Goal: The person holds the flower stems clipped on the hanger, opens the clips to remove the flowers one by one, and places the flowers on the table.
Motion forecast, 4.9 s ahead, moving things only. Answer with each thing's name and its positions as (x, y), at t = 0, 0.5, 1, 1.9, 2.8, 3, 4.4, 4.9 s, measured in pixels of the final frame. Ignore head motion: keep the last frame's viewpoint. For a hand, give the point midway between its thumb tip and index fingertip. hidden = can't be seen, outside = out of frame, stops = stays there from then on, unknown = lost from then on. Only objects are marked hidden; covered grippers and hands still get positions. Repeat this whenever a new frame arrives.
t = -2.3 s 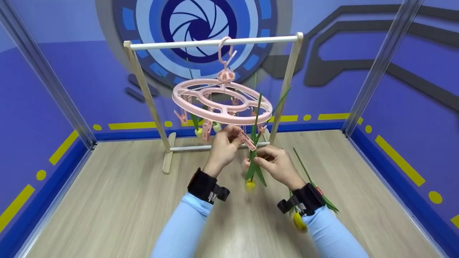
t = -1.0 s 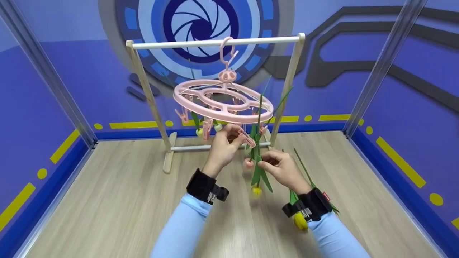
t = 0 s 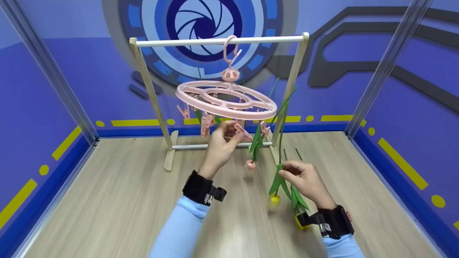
yellow tulip: (279, 165) (288, 166) (293, 166) (292, 170) (285, 182) (283, 184) (275, 189) (275, 190)
left hand: (244, 132) (239, 135) (233, 149) (228, 169) (230, 172) stops
right hand: (281, 172) (289, 173) (295, 172) (296, 173) (289, 181) (287, 183) (279, 189) (280, 194)

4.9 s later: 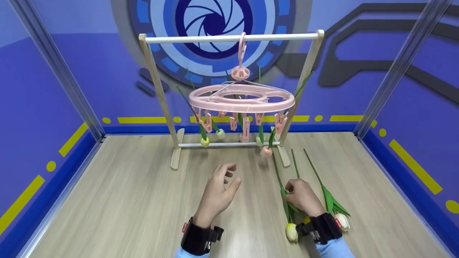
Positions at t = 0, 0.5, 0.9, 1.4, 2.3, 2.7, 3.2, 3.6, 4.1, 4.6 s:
yellow tulip: (284, 192) (284, 193) (283, 192) (278, 171) stops
yellow tulip: (198, 122) (198, 122) (198, 122) (198, 122) (198, 122) (198, 122) (198, 122) (198, 122) (201, 126) (211, 131)
left hand: (241, 174) (241, 175) (241, 175) (240, 174) (204, 142) (197, 128) (197, 115) (198, 112) (204, 121) (212, 126)
right hand: (288, 196) (288, 202) (290, 200) (289, 196) (280, 186) (267, 171) (251, 157) (237, 155) stops

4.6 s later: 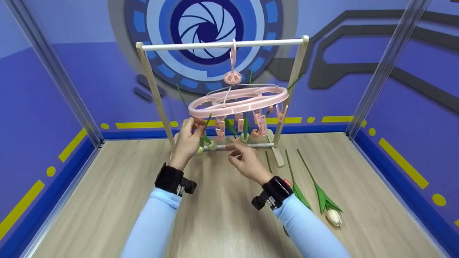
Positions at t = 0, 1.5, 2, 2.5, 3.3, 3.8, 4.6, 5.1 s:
yellow tulip: (204, 131) (231, 153) (232, 154) (231, 156) (234, 156) (234, 157) stops
left hand: (207, 128) (226, 145) (227, 146) (225, 143) (229, 146) (228, 146) stops
right hand: (230, 156) (231, 164) stops

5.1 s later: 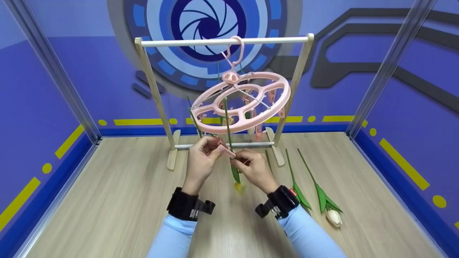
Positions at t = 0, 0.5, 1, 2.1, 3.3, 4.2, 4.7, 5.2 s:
yellow tulip: (232, 156) (233, 156) (233, 157) (235, 158) (249, 166) (268, 168) (271, 167) (274, 166)
left hand: (226, 146) (225, 146) (225, 146) (224, 145) (220, 141) (217, 144) (216, 155) (213, 164)
right hand: (233, 163) (234, 164) (234, 165) (236, 166) (249, 174) (262, 176) (266, 175) (270, 174)

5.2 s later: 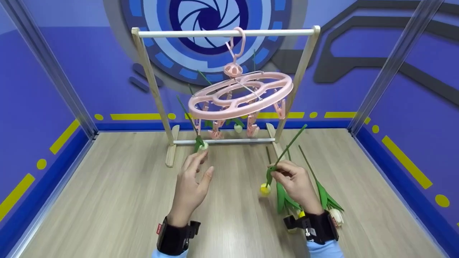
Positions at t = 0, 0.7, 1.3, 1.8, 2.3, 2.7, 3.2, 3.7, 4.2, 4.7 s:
yellow tulip: (276, 164) (275, 165) (275, 166) (276, 170) (275, 177) (270, 179) (265, 184) (262, 188) (260, 189) (258, 190)
left hand: (213, 162) (216, 165) (216, 167) (220, 169) unknown
right hand: (271, 172) (273, 177) (273, 177) (277, 177) (277, 179) (271, 181) (269, 186) (266, 190) (264, 191) (262, 192)

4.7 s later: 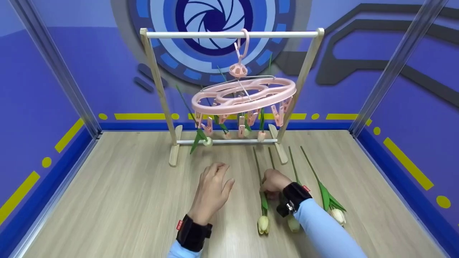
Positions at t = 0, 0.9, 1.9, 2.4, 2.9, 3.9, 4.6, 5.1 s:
pink round clip hanger: (244, 96) (244, 96) (244, 96) (244, 96) (244, 96) (250, 95) stops
white tulip: (199, 132) (199, 132) (199, 132) (199, 132) (204, 133) (219, 145) (235, 153) (239, 153)
left hand: (234, 174) (226, 170) (199, 136) (198, 121) (204, 120) (221, 130) (236, 139) (238, 143)
right hand: (265, 192) (267, 187) (258, 164) (250, 156) (243, 156) (243, 156) (235, 160) (235, 161)

